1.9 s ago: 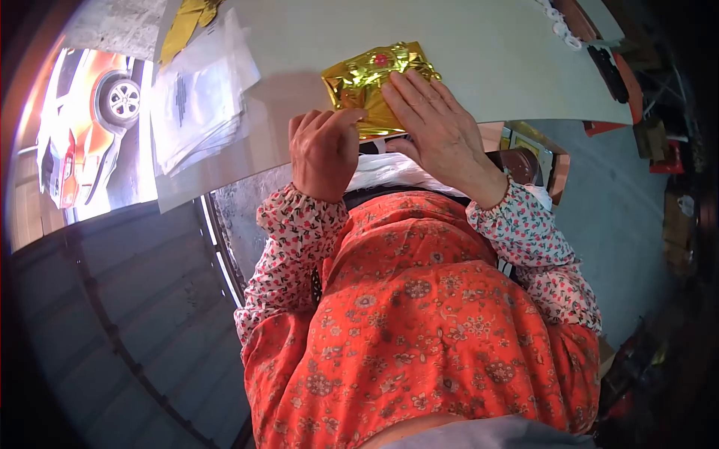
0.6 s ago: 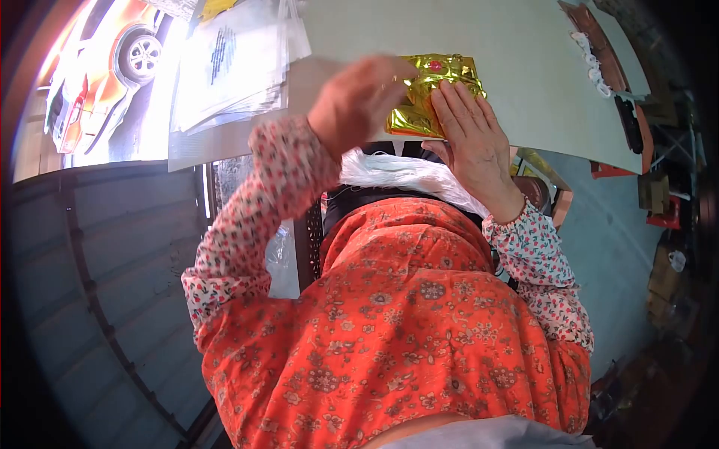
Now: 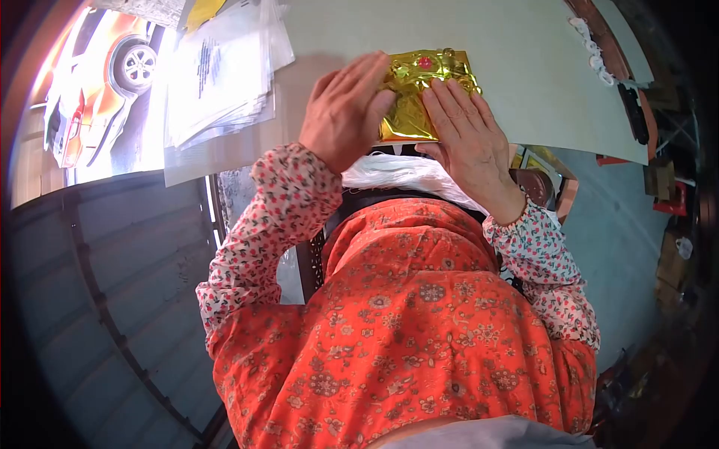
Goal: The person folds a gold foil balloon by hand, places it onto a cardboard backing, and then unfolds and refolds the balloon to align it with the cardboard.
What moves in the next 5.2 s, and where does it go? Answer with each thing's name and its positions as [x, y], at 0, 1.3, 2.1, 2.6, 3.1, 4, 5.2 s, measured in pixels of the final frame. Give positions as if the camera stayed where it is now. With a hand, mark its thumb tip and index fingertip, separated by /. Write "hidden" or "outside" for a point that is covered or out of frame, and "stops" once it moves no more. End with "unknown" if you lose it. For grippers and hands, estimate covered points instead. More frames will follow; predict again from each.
folded gold foil balloon: [427, 94] [422, 94] [440, 112] [433, 166] [427, 178] [433, 241] [436, 241]
left hand: [393, 100]/[382, 56] [385, 148]/[396, 120] [412, 45]/[427, 45] [414, 185]/[437, 161] [415, 208]/[426, 179] [406, 226]/[417, 205] [419, 238]/[426, 226]
right hand: [422, 148]/[429, 92] [421, 148]/[432, 95] [460, 137]/[443, 120] [474, 173]/[445, 157] [465, 193]/[444, 169] [497, 263]/[496, 261] [462, 223]/[475, 215]

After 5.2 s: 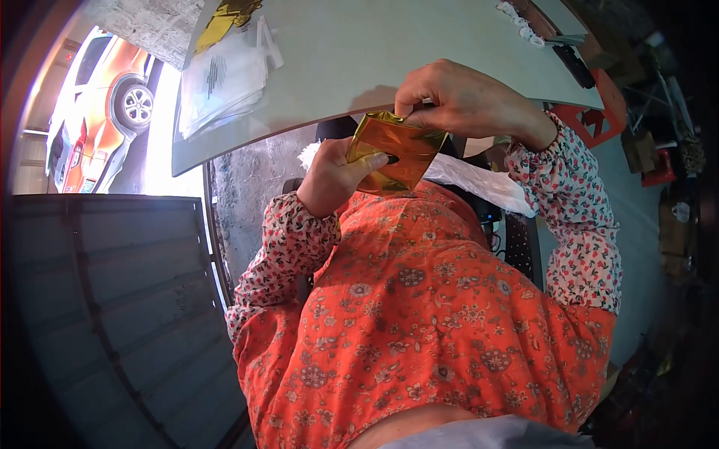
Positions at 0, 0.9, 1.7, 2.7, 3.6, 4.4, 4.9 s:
folded gold foil balloon: [395, 153] [403, 153] [401, 154] [401, 145] [400, 145] [408, 136] [374, 101]
left hand: [382, 158]/[389, 155] [389, 158]/[395, 154] [386, 161]/[395, 148] [391, 147]/[402, 135] [390, 146]/[398, 137] [397, 140]/[407, 132] [364, 105]/[379, 97]
right hand: [406, 119]/[416, 116] [392, 117]/[398, 118] [415, 119]/[420, 118] [405, 101]/[412, 109] [403, 100]/[404, 104] [434, 64]/[437, 74] [554, 20]/[561, 23]

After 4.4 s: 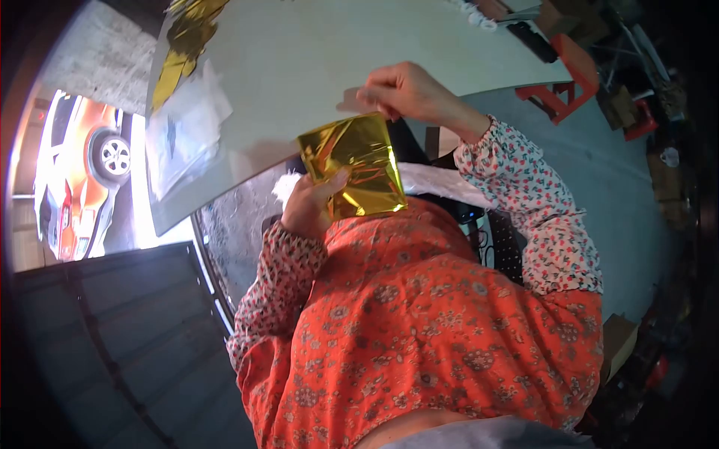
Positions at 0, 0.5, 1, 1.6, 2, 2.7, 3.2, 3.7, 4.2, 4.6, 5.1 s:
folded gold foil balloon: [354, 165] [314, 140] [291, 159] [239, 145] [258, 131] [245, 116] [248, 103] [280, 105] [263, 119] [251, 126] [248, 125]
grey cardboard backing sheet: hidden outside outside [340, 72] [329, 79] [303, 60] [311, 55] [311, 55] [311, 55] [316, 79] [319, 66]
left hand: [342, 174]/[353, 161] [305, 148]/[319, 134] [282, 172]/[290, 152] [230, 156]/[238, 141] [250, 142]/[260, 121] [241, 126]/[244, 108] [240, 111]/[255, 95] [272, 115]/[281, 104] [255, 129]/[265, 115] [243, 137]/[250, 120] [239, 131]/[254, 112]
right hand: [365, 89]/[371, 97] [494, 0]/[501, 2] outside [378, 108]/[367, 100] [365, 111]/[362, 103] [331, 78]/[338, 80] [341, 131]/[336, 129] [329, 108]/[325, 114] [345, 115]/[339, 114] [357, 122]/[351, 99] [337, 125]/[331, 106]

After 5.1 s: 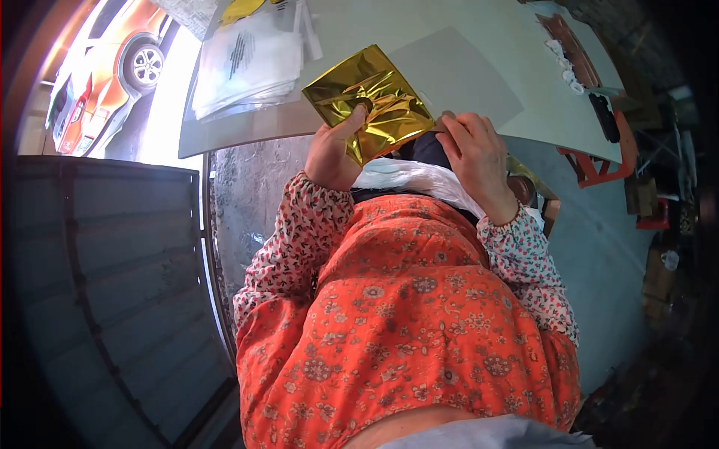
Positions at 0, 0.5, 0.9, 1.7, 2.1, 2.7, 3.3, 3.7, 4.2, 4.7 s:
folded gold foil balloon: [368, 104] [375, 98] [377, 93] [416, 95] [416, 96] [427, 90] [445, 68] [447, 82] [446, 81] [451, 78]
grey cardboard backing sheet: [452, 83] [453, 80] [446, 82] [427, 97] stops
left hand: [361, 107]/[376, 93] [368, 102]/[381, 91] [372, 94]/[385, 85] [413, 98]/[420, 88] [405, 102]/[418, 91] [405, 100]/[417, 90] [388, 115]/[388, 84] [445, 121]/[424, 67] [450, 121]/[427, 63] [455, 120]/[432, 62]
right hand: [443, 139]/[448, 122] [446, 135]/[446, 119] [460, 113]/[460, 106] [438, 81]/[430, 86] [439, 81]/[432, 86] [446, 72]/[442, 81] [461, 54]/[462, 63] [453, 60]/[451, 69] [451, 62]/[452, 68] [462, 76]/[460, 45]

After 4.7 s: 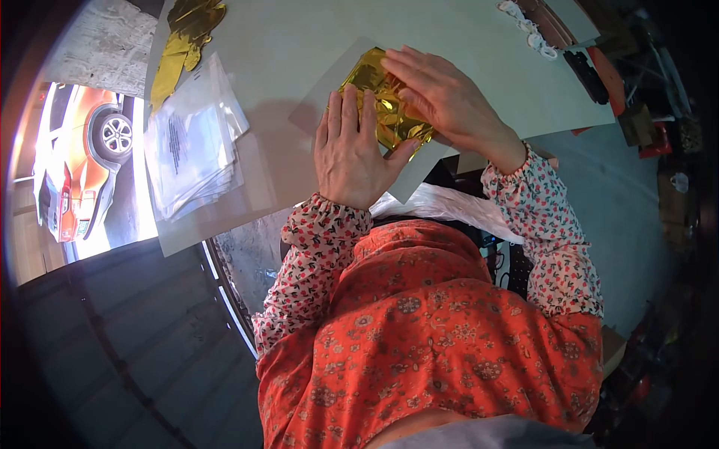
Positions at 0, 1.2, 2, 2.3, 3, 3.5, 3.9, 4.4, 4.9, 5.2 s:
folded gold foil balloon: [391, 101] [407, 95] [406, 91] [410, 91] [401, 87] [385, 95] [392, 100] [398, 99] [404, 107] [410, 108]
grey cardboard backing sheet: [376, 119] [376, 119] [376, 119] [376, 119] [376, 119] [376, 119] [376, 119] [376, 119] [392, 111] [403, 114]
left hand: [409, 142]/[366, 89] [409, 133]/[387, 80] [406, 125]/[387, 77] [403, 130]/[384, 77] [409, 134]/[370, 74] [380, 147]/[344, 95] [421, 185]/[425, 154] [415, 179]/[426, 157] [358, 176]/[384, 163] [363, 179]/[383, 157]
right hand: [401, 96]/[389, 61] [400, 101]/[400, 62] [400, 97]/[403, 61] [411, 99]/[413, 60] [404, 99]/[403, 58] [395, 100]/[394, 55] [407, 105]/[403, 60] [421, 102]/[411, 63] [411, 89]/[377, 74] [428, 92]/[404, 69]

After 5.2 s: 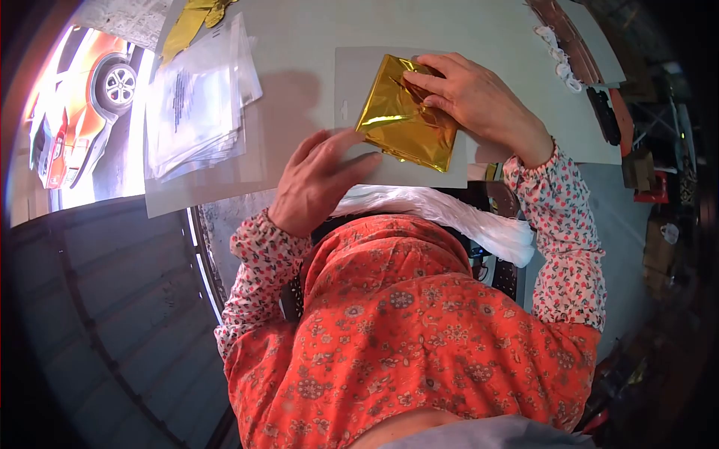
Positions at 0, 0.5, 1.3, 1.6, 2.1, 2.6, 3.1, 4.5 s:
folded gold foil balloon: [410, 112] [429, 109] [434, 114] [440, 117] [434, 111] [433, 109] [431, 106] [404, 112]
grey cardboard backing sheet: [401, 117] [415, 112] [415, 103] [422, 105] [409, 107] stops
left hand: [351, 175]/[375, 157] [405, 175]/[407, 146] [398, 130]/[406, 108] [420, 146]/[413, 113] [413, 144]/[406, 102] [406, 161]/[407, 121] [399, 146]/[398, 111] [386, 144]/[376, 84]
right hand: [430, 100]/[412, 74] [450, 109]/[473, 103] [455, 95]/[463, 74] [467, 101]/[477, 94] [434, 137]/[445, 94] [427, 144]/[452, 100] [424, 133]/[445, 95] [400, 144]/[411, 90]

